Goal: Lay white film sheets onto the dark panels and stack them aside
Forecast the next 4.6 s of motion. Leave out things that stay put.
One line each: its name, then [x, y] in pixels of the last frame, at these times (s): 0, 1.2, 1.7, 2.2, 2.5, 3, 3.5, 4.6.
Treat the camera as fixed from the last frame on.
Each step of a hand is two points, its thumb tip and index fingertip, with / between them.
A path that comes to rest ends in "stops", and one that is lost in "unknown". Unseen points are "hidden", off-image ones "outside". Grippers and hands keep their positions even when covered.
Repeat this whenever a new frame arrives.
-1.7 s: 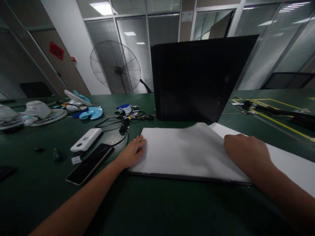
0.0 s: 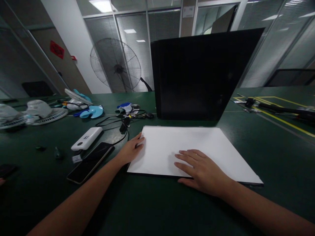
dark flat panel: [188, 153] [194, 141] [247, 149] outside [262, 187] [177, 156] [184, 150] [184, 150]
opaque white sheet: [187, 151] [195, 137] [250, 142] outside outside stops
translucent white film sheet: hidden hidden hidden hidden outside outside [304, 156] [254, 153]
left hand: [143, 144]/[146, 139] [144, 144]/[146, 133] [143, 141]/[147, 138] [144, 142]/[147, 138] [142, 138]/[146, 137] [148, 150]/[148, 142] [151, 148]/[148, 138] [149, 146]/[145, 136]
right hand: [180, 180]/[175, 165] [207, 153]/[199, 149] unknown

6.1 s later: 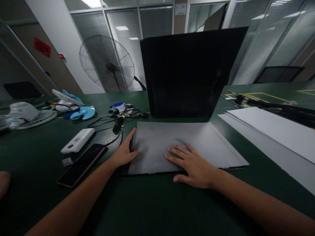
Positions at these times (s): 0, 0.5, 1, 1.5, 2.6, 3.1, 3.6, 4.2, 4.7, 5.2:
opaque white sheet: [281, 129] [281, 129] [264, 133] [268, 132] [178, 145] stops
translucent white film sheet: hidden hidden hidden hidden [265, 132] [266, 133] [261, 138] [215, 134] [181, 145] [178, 145]
left hand: [139, 150]/[133, 128] [138, 150]/[143, 142] [139, 148]/[143, 141] [140, 148]/[142, 139] [139, 149]/[143, 140] [138, 148]/[144, 140] [136, 148]/[143, 140] [136, 142]/[139, 136] [140, 145]/[136, 133] [139, 145]/[140, 139]
right hand: [173, 183]/[164, 157] [244, 130]/[254, 130] [236, 131]/[244, 129] [243, 131]/[244, 136] [237, 129]/[245, 121] [249, 133]/[247, 130] [243, 131]/[244, 133] [197, 150]/[186, 146] [183, 174]/[170, 165] [224, 130]/[225, 120]

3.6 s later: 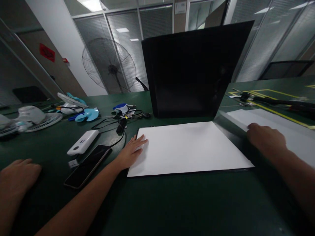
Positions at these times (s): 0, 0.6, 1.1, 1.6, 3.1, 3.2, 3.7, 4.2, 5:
translucent white film sheet: [271, 136] [222, 133] [187, 145] [183, 145] hidden hidden hidden hidden hidden
translucent white film sheet: [281, 127] [281, 127] [281, 127] [281, 127] [191, 145] [190, 145] [186, 143] [183, 145] [183, 146]
left hand: [141, 149]/[147, 141] [140, 143]/[143, 136] [144, 146]/[140, 133] [143, 145]/[144, 139] [143, 146]/[141, 135] [141, 148]/[141, 135] [140, 147]/[141, 133] [141, 146]/[142, 136] [143, 147]/[144, 137]
right hand: [251, 130]/[252, 132] [204, 150]/[191, 146] [189, 175]/[176, 166] [231, 129]/[232, 119] [190, 179]/[178, 164] [191, 177]/[179, 164] [191, 170]/[177, 165] [214, 136]/[217, 128] [205, 143]/[208, 133]

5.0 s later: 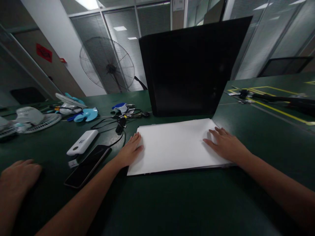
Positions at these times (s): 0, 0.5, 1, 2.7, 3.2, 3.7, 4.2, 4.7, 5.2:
dark flat panel: hidden hidden [185, 156] hidden hidden [239, 168] [181, 143] [186, 139] [186, 139]
opaque white sheet: [182, 145] [182, 145] [184, 138] hidden hidden [279, 121] stops
translucent white film sheet: hidden hidden hidden hidden hidden hidden hidden [278, 132] [237, 139]
translucent white film sheet: [182, 144] [181, 144] [184, 137] hidden hidden [300, 120] stops
left hand: [142, 146]/[143, 136] [141, 147]/[143, 136] [136, 142]/[142, 135] [145, 141]/[145, 132] [145, 141]/[145, 132] [140, 138]/[144, 133] [143, 145]/[142, 135] [147, 147]/[143, 135] [141, 139]/[142, 135]
right hand: [204, 141]/[207, 131] [191, 174]/[180, 158] [206, 168]/[194, 164] unknown

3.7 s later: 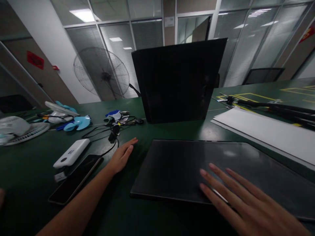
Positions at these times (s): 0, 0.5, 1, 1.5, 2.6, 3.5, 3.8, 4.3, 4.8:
dark flat panel: [217, 170] [167, 151] [172, 146] [172, 146] [172, 146] [172, 146] [172, 146] [172, 146] hidden
opaque white sheet: [273, 132] [273, 132] [273, 132] [273, 132] [273, 132] [273, 132] [273, 132] [257, 133] [237, 147]
translucent white film sheet: hidden hidden [259, 135] [224, 143] [176, 150] hidden hidden hidden hidden
translucent white film sheet: [273, 132] [273, 132] [273, 132] [273, 132] [258, 129] [179, 147] [176, 149] [173, 150] [173, 150]
left hand: [133, 146]/[137, 141] [136, 153]/[135, 143] [140, 155]/[137, 142] [134, 147]/[135, 142] [138, 153]/[137, 144] [138, 152]/[134, 142] [137, 152]/[135, 142] [137, 153]/[135, 144] [135, 150]/[136, 144]
right hand: [211, 215]/[194, 188] [202, 133]/[199, 131] [235, 129]/[238, 133] [186, 150]/[185, 147] [233, 129]/[237, 133] [170, 178]/[163, 167] [182, 157]/[175, 147] [233, 131]/[235, 132] [188, 156]/[184, 157]

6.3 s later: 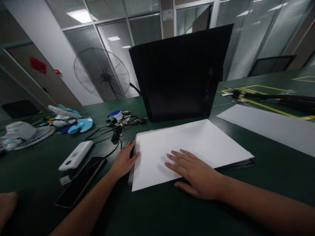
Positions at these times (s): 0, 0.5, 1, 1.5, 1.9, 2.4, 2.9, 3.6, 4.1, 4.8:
translucent white film sheet: [271, 126] [271, 126] [272, 129] [232, 153] [201, 150] [184, 147] [180, 147] stops
left hand: [139, 152]/[136, 142] [140, 154]/[138, 144] [140, 153]/[138, 144] [140, 152]/[138, 144] [142, 154]/[138, 143] [137, 153]/[142, 147] [136, 155]/[141, 145] stops
right hand: [177, 188]/[164, 165] [180, 169]/[171, 153] [236, 128]/[240, 127] [192, 156]/[191, 155] [178, 181]/[166, 174] [188, 180]/[175, 157] [189, 178]/[174, 161] [190, 177]/[176, 166] [191, 174]/[177, 158] [192, 182]/[176, 157]

